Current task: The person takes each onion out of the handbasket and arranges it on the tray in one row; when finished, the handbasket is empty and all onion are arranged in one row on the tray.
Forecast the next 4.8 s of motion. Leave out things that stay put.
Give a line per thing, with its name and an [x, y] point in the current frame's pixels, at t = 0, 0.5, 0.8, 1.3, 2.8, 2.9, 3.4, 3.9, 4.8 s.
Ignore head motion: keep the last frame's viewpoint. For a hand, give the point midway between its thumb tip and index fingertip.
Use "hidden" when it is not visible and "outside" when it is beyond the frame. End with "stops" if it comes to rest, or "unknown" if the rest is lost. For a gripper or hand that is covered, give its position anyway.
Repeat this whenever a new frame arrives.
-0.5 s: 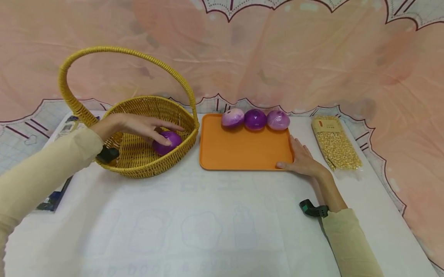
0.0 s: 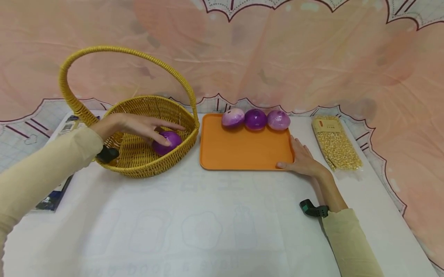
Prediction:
dark purple onion: [167, 142] [169, 141] [165, 137] [164, 126] [221, 139] [222, 137] [222, 116] [217, 110] [213, 112]
left hand: [172, 137] [172, 144] [167, 140] [168, 127] [223, 134] [224, 131] [220, 110] [214, 103] [212, 105]

